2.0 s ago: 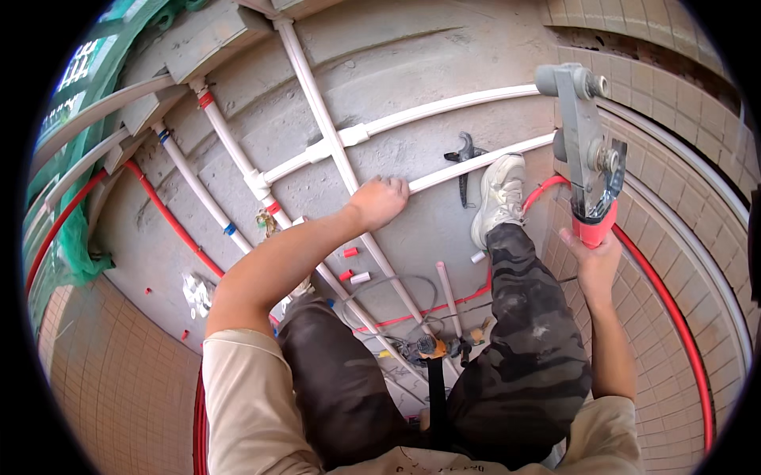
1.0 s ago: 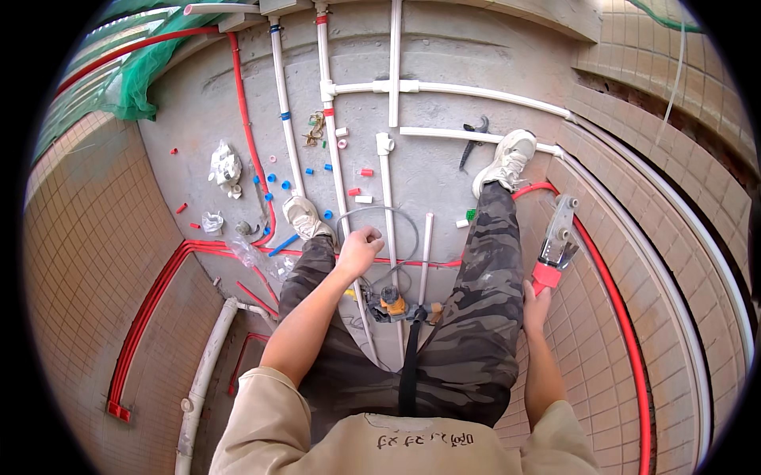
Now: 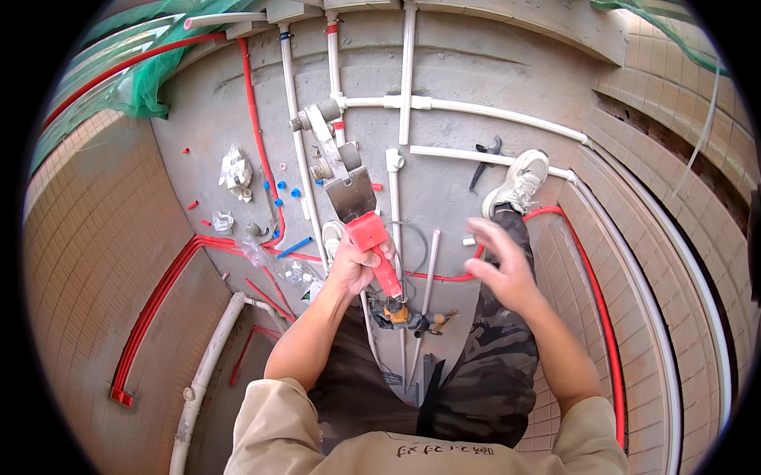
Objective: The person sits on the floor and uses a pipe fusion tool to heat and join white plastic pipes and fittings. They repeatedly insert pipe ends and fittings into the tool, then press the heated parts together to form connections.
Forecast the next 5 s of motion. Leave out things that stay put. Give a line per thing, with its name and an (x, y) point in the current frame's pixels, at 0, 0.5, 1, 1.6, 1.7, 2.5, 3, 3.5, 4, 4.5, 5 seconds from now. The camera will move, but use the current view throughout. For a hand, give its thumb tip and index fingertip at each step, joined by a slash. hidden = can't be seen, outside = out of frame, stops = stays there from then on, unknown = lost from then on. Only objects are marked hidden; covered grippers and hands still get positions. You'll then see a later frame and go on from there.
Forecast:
pipe fusion tool with red handle: (351, 196) (353, 127) (357, 138) (365, 146) (367, 158) (423, 133) (430, 133) (454, 157) (468, 162) (463, 157) (456, 160)
L-shaped white pipe with elbow: (408, 65) (408, 65) (408, 65) (408, 65) (408, 65) (408, 65) (408, 65) (408, 65) (404, 72) (315, 91) (310, 85)
left hand: (378, 266)/(380, 229) (361, 171)/(368, 149) (352, 146)/(355, 135) (348, 150)/(351, 145) (347, 151)/(350, 147) (423, 171)/(433, 167) (422, 165)/(422, 161) (404, 133)/(399, 120) (413, 125)/(408, 103) (343, 154)/(339, 146) (332, 140)/(324, 138)
right hand: (470, 265)/(474, 222) (375, 181)/(384, 165) (370, 173)/(380, 168) (347, 212)/(352, 201) (342, 219)/(346, 204) (374, 177)/(386, 171) (390, 164)/(400, 158) (419, 205)/(435, 193) (431, 217)/(444, 204) (431, 216)/(442, 207) (428, 216)/(438, 207)

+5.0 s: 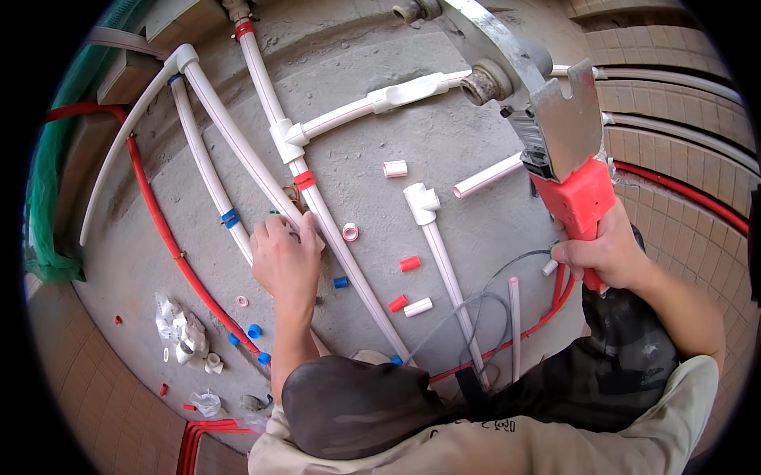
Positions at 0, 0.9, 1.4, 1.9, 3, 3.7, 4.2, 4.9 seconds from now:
pipe fusion tool with red handle: (556, 133) (427, 18) (542, 199) (534, 257) (548, 280) (532, 248) (510, 255) (446, 230)
L-shaped white pipe with elbow: (226, 128) (242, 131) stops
white pipe with tee fitting: (445, 267) (445, 267) (445, 267) (453, 275) (490, 284) (452, 280) (439, 285) (432, 290)
left hand: (300, 222)/(284, 225) (451, 205)/(444, 177) (523, 297)/(517, 276) (423, 221)/(417, 198) (488, 308)/(473, 246) (408, 200)/(408, 200) (385, 199)/(386, 210) (367, 208)/(380, 215)
right hand: (561, 252)/(564, 228) (634, 272)/(631, 273) (508, 301)/(490, 255) (511, 330)/(512, 319) (522, 354)/(528, 343) (518, 320)/(520, 303) (500, 327)/(503, 318) (452, 290)/(443, 276)

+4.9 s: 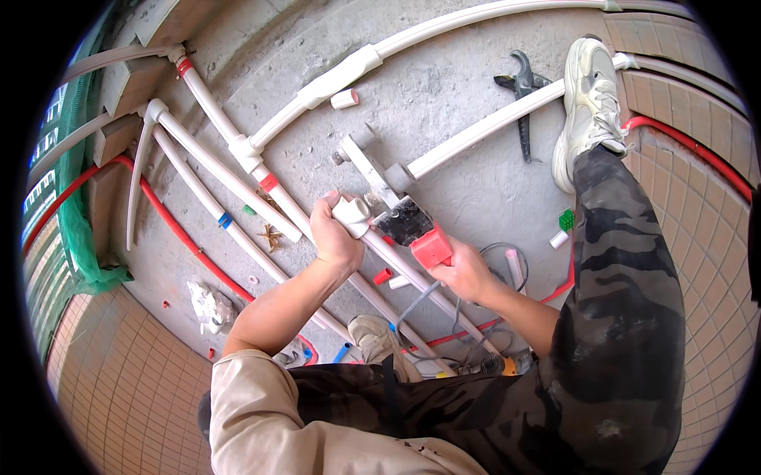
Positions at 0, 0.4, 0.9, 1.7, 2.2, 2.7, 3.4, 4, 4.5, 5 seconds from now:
pipe fusion tool with red handle: (401, 214) (403, 211) (405, 214) (407, 213) (412, 213) stops
white pipe with tee fitting: (404, 268) (404, 264) (408, 262) (411, 267) (410, 264) (401, 270) (394, 257) (398, 250) (403, 250) (409, 249)
long white pipe with red stripe: (499, 119) (499, 119) (499, 119) (499, 119) (499, 119) (499, 119) (509, 122) (507, 123) (508, 123) (516, 118)
left hand: (335, 193)/(348, 197) (332, 189)/(346, 192) (344, 186)/(357, 191) (350, 186)/(364, 192) (358, 185)/(373, 194) (365, 181)/(380, 190) (363, 186)/(382, 193) (369, 188)/(386, 197) stops
right hand: (432, 266)/(427, 250) (431, 263)/(430, 247) (432, 264)/(431, 254) (437, 263)/(432, 249) (437, 266)/(435, 254) (628, 287)/(627, 269) (469, 161)/(484, 140) (466, 166)/(480, 144) (462, 167)/(478, 145) (456, 171)/(477, 151)

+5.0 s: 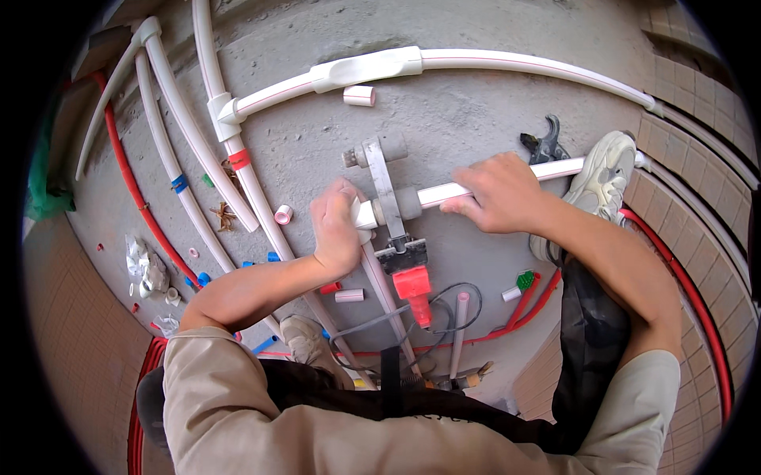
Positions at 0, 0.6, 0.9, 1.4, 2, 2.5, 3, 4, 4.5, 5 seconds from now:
pipe fusion tool with red handle: (400, 242) (400, 242) (400, 242) (400, 242) (392, 234) (396, 238) (395, 235) (417, 322) (495, 313) (568, 139)
white pipe with tee fitting: (382, 285) (387, 288) (380, 284) (385, 291) (379, 289) (383, 287) (377, 276) (369, 273) (345, 302) (387, 278)
left hand: (350, 197)/(359, 208) (340, 185)/(356, 199) (344, 185)/(357, 202) (347, 181)/(357, 197) (335, 175)/(343, 182) (349, 167)/(361, 177) (343, 165)/(352, 168) (358, 225)/(367, 242) (298, 200)/(309, 211) (359, 165)/(366, 174)
right hand: (447, 210)/(473, 194) (444, 210)/(466, 187) (562, 250)/(559, 220) (477, 322)/(480, 308) (384, 284)/(386, 270) (379, 278)/(387, 275) (380, 272)/(389, 273) (390, 354)/(387, 333) (410, 324)/(421, 319) (499, 188)/(510, 175)

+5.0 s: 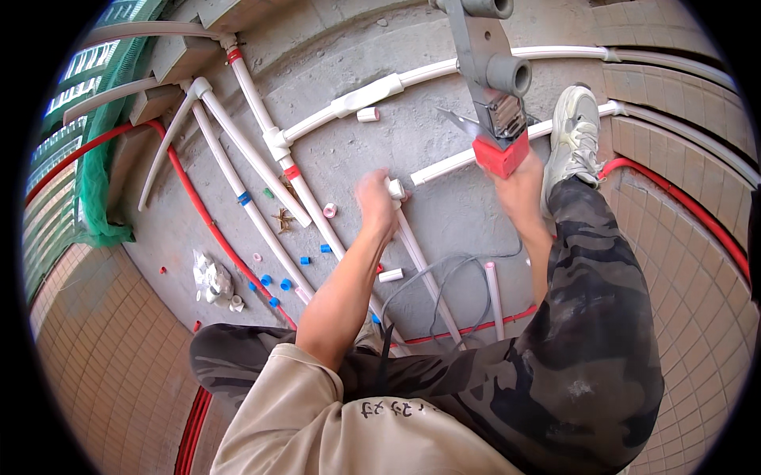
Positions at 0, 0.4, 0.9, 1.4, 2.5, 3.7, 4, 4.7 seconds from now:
pipe fusion tool with red handle: (497, 101) (490, 106) (489, 111) (500, 103) (497, 88) (495, 93) (499, 93) (507, 143)
white pipe with tee fitting: (417, 255) (424, 256) (427, 255) (429, 253) (426, 243) (432, 248) (429, 245) (431, 240)
left hand: (380, 168)/(387, 175) (388, 164)/(396, 171) (388, 163)/(396, 170) (389, 161)/(395, 167) (381, 153)/(389, 152) (388, 152)/(398, 156) stops
right hand: (479, 158)/(486, 146) (484, 147)/(492, 136) (481, 148)/(493, 136) (480, 149)/(488, 133) (477, 142)/(483, 126) (475, 143)/(482, 128) (479, 143)/(485, 130) (483, 204)/(491, 192)

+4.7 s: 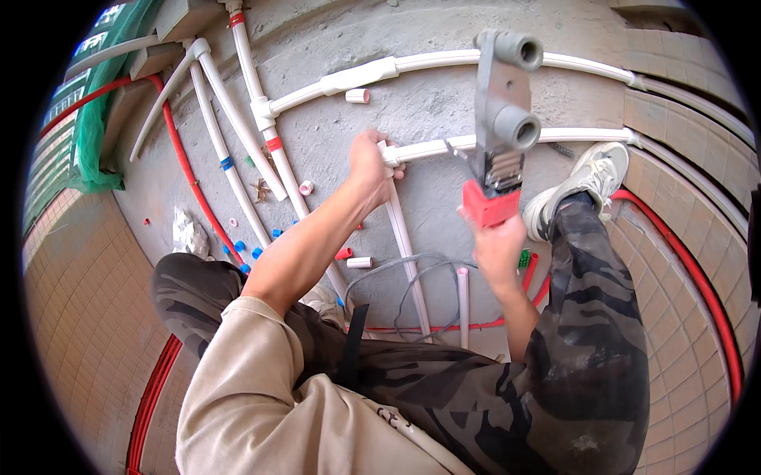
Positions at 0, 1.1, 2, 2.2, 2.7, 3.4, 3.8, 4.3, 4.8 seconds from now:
pipe fusion tool with red handle: (499, 148) (509, 343) hidden hidden hidden hidden hidden hidden hidden
white pipe with tee fitting: (403, 235) (449, 283) (403, 226) (401, 234) (404, 231) (399, 229) (395, 228) (393, 220) (396, 219)
long white pipe with red stripe: (547, 135) (547, 135) (547, 135) (547, 135) (547, 135) (499, 139) (489, 134) stops
black pipe cutter: (559, 150) (559, 150) (517, 137) (512, 139) (552, 247) hidden hidden (543, 253) (543, 253)
left hand: (377, 137)/(388, 145) (363, 123)/(369, 130) (387, 129)/(394, 137) (381, 131)/(387, 139) (382, 117)/(386, 128) (400, 175)/(377, 161) (397, 161)/(375, 153) (397, 163)/(372, 154) (397, 167)/(370, 158)
right hand: (462, 208)/(474, 196) (487, 337)/(486, 345) (496, 167)/(517, 172) (506, 175)/(519, 177) (564, 274)/(572, 271) (465, 156)/(468, 134) (459, 150)/(461, 127) (458, 151)/(462, 132) (458, 152)/(467, 141)

